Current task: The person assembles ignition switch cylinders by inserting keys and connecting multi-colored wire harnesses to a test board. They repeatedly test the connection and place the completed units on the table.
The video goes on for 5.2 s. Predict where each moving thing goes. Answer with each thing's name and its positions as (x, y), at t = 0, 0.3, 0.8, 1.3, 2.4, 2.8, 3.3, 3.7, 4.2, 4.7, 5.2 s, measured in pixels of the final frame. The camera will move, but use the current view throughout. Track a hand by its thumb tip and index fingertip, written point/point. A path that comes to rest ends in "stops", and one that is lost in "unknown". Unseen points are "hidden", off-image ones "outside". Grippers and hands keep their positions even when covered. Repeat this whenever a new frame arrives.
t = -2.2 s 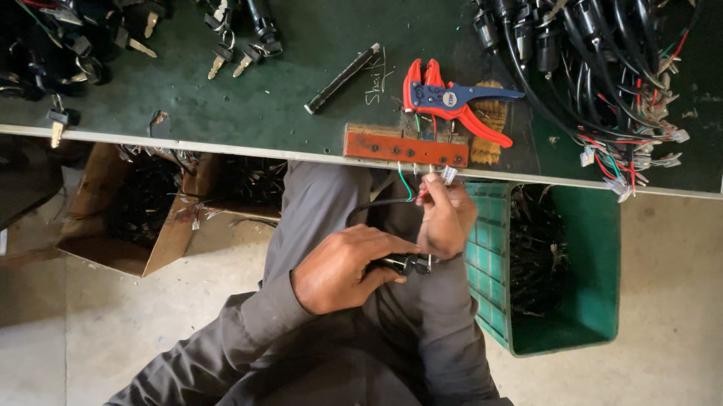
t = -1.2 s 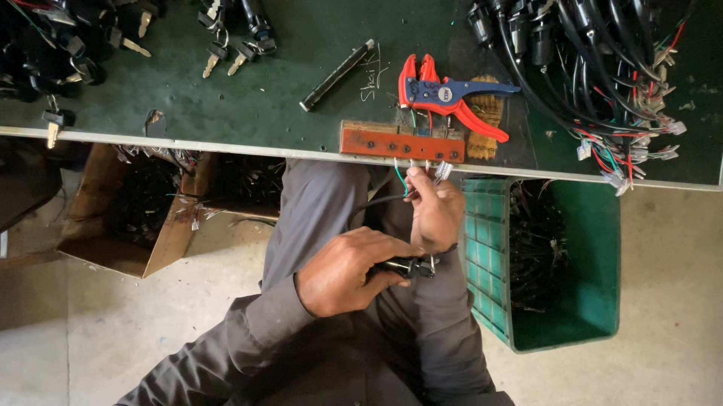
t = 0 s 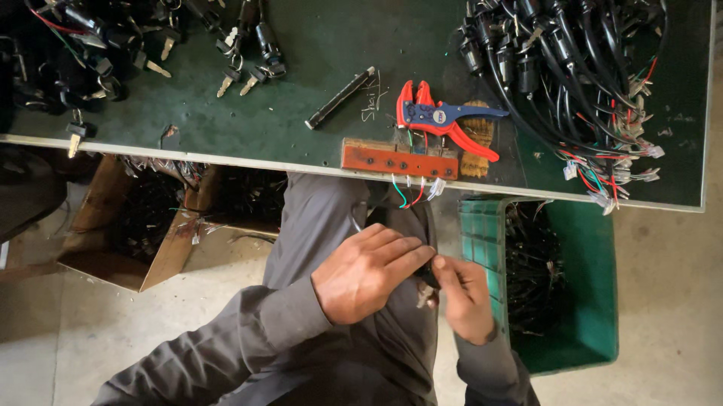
black ignition switch with wire harness: (420, 268) (410, 240) (197, 19) hidden hidden hidden hidden hidden hidden hidden hidden
black ignition switch with wire harness: (203, 11) (203, 11) (277, 108) (328, 175) (368, 253) (368, 264) (352, 231) (360, 238) (360, 233) (361, 210) (355, 197)
left hand: (399, 279)/(424, 247) (429, 264)/(431, 219) (219, 22)/(208, 9) (312, 154)/(313, 129) (412, 244)/(406, 238) (391, 234)/(407, 217) (383, 222)/(383, 219) (397, 241)/(404, 224) (400, 237)/(402, 230) (401, 222)/(404, 218) (390, 202)/(389, 202)
right hand: (444, 261)/(429, 278) (460, 275)/(458, 266) (598, 92)/(599, 70) (470, 227)/(470, 201) (431, 249)/(433, 242) (442, 244)/(440, 236) (450, 237)/(429, 228) (423, 247)/(419, 238) (412, 246)/(411, 243) (405, 228)/(405, 226) (412, 202)/(419, 206)

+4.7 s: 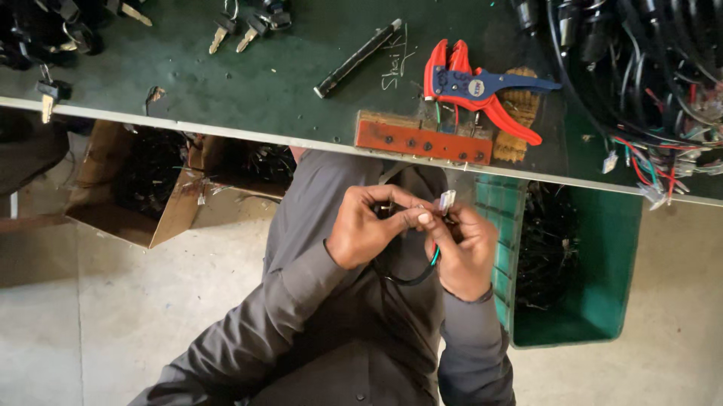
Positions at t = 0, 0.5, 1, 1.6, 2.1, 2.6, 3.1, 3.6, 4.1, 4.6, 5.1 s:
black ignition switch with wire harness: (383, 210) (375, 189) (382, 186) (380, 184) (389, 190) (390, 188) (392, 184) (395, 184) (393, 180) (415, 272) (418, 248)
pair of black-headed keys on a ring: hidden hidden hidden hidden hidden hidden hidden hidden hidden (450, 281) (454, 257)
left hand: (424, 213)/(427, 207) (413, 185)/(410, 183) (411, 179)/(410, 178) (412, 174)/(409, 172) (426, 183)/(425, 193) (422, 179)/(421, 179) (424, 176)/(419, 186) (428, 175)/(419, 188) (427, 168)/(422, 177) (431, 307)/(431, 255) (432, 276)/(437, 245)
right hand: (427, 217)/(427, 213) (437, 185)/(445, 190) (430, 181)/(438, 186) (454, 186)/(462, 180) (449, 184)/(455, 187) (441, 174)/(451, 170) (462, 181)/(469, 185) (462, 183)/(461, 183) (433, 180)/(425, 178) (442, 173)/(425, 178) (450, 262)/(449, 250)

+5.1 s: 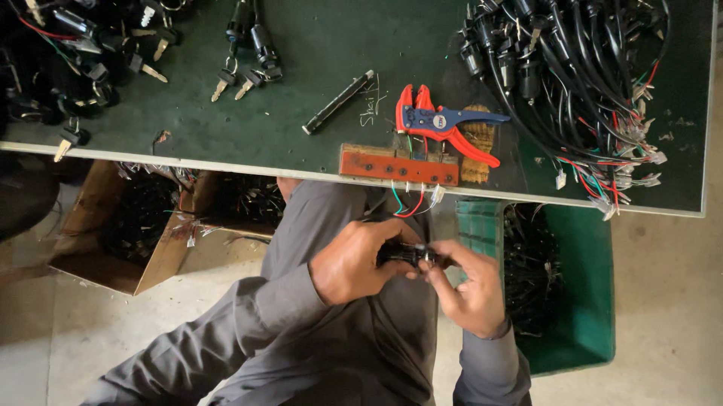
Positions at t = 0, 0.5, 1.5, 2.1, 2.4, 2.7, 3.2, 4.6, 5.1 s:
black ignition switch with wire harness: (398, 253) (382, 250) (396, 266) (397, 272) (396, 264) (382, 261) (392, 256) (402, 281) (396, 292)
pair of black-headed keys on a ring: (429, 258) (409, 253) (433, 268) (428, 292) (445, 278) (538, 292) (444, 262) (432, 289) (425, 299)
left hand: (410, 274)/(412, 246) (397, 274)/(402, 249) (397, 282)/(417, 251) (402, 296)/(416, 272) (406, 288)/(420, 258) (394, 285)/(408, 255) (396, 275)/(414, 246) (414, 306)/(420, 268) (408, 317)/(411, 280)
right hand: (428, 266)/(426, 255) (416, 273)/(422, 253) (420, 280)/(429, 265) (421, 294)/(428, 274) (442, 286)/(436, 261) (540, 288)/(530, 279) (452, 267)/(445, 255) (431, 204)/(423, 198) (423, 191)/(423, 188)

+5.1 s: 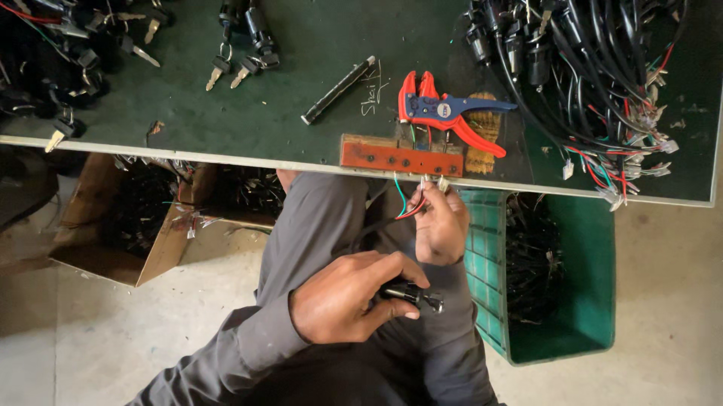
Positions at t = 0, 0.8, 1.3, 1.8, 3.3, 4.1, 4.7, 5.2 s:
black ignition switch with wire harness: (400, 291) (399, 288) (398, 289) (387, 274) hidden hidden hidden hidden
black ignition switch with wire harness: (230, 14) (230, 14) (230, 14) (230, 14) hidden (348, 235) (359, 248) (367, 243)
pair of black-headed keys on a ring: (432, 301) (431, 300) (431, 299) (415, 279) hidden hidden hidden hidden
left hand: (413, 319)/(417, 281) (415, 318)/(420, 278) (415, 319)/(420, 280) (402, 299)/(405, 262) unknown
right hand: (428, 186)/(428, 183) (416, 188)/(415, 187) (401, 185)/(399, 185) (434, 218)/(427, 204) (631, 76)/(638, 57) (402, 250)/(393, 252) (431, 254)/(429, 245) (422, 256)/(415, 251)

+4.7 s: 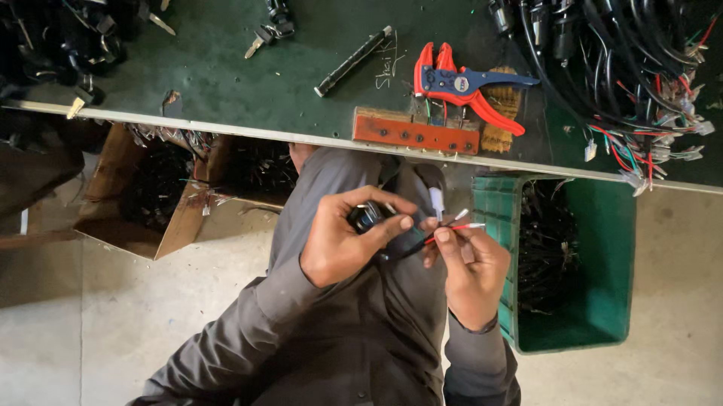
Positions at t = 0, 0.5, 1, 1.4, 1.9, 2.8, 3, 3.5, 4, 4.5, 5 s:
black ignition switch with wire harness: (367, 217) (379, 215) (374, 216) (374, 215) (359, 187) (374, 171) (372, 168) (372, 165) (382, 166) (380, 162) (387, 166)
left hand: (405, 219)/(406, 212) (412, 227)/(419, 215) (411, 228)/(413, 218) (414, 221)/(412, 218) (402, 193)/(398, 191) (407, 167)/(405, 168) (405, 163)/(404, 167) (404, 158)/(405, 160) (414, 161)/(416, 169) stops
right hand: (442, 232)/(440, 222) (432, 234)/(425, 229) (424, 243)/(423, 232) (415, 229)/(413, 226) (404, 204)/(402, 208) (426, 170)/(432, 173) (428, 171)/(434, 173) (430, 172)/(432, 167) (437, 171)/(439, 176) (424, 147)/(436, 141) (457, 167)/(461, 165)

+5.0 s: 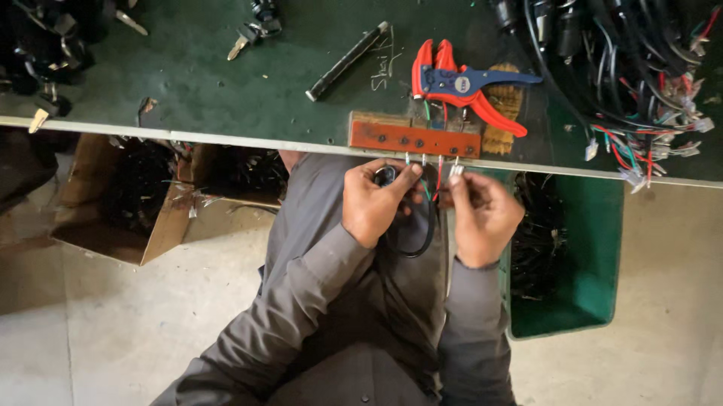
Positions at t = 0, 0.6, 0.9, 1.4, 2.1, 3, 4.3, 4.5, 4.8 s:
black ignition switch with wire harness: (385, 176) (384, 176) (384, 174) (449, 322) (441, 265) (404, 238) (409, 279) (408, 275) (419, 271)
pair of black-headed keys on a ring: hidden hidden hidden (472, 343) (461, 274) (467, 263) (446, 293) (444, 289) (447, 278)
left hand: (417, 167)/(418, 174) (419, 166)/(418, 173) (415, 166)/(415, 173) (428, 332)/(477, 306) (436, 287)/(445, 266) (405, 258)/(435, 229) (414, 305)/(442, 277) (413, 302)/(439, 272) (415, 292)/(438, 260)
right hand: (458, 173)/(461, 170) (462, 174)/(462, 170) (427, 178)/(417, 180) (427, 170)/(419, 173) (458, 281)/(463, 262) (469, 261)/(480, 255) (418, 165)/(418, 166) (422, 172)/(412, 171) (456, 288)/(461, 261)

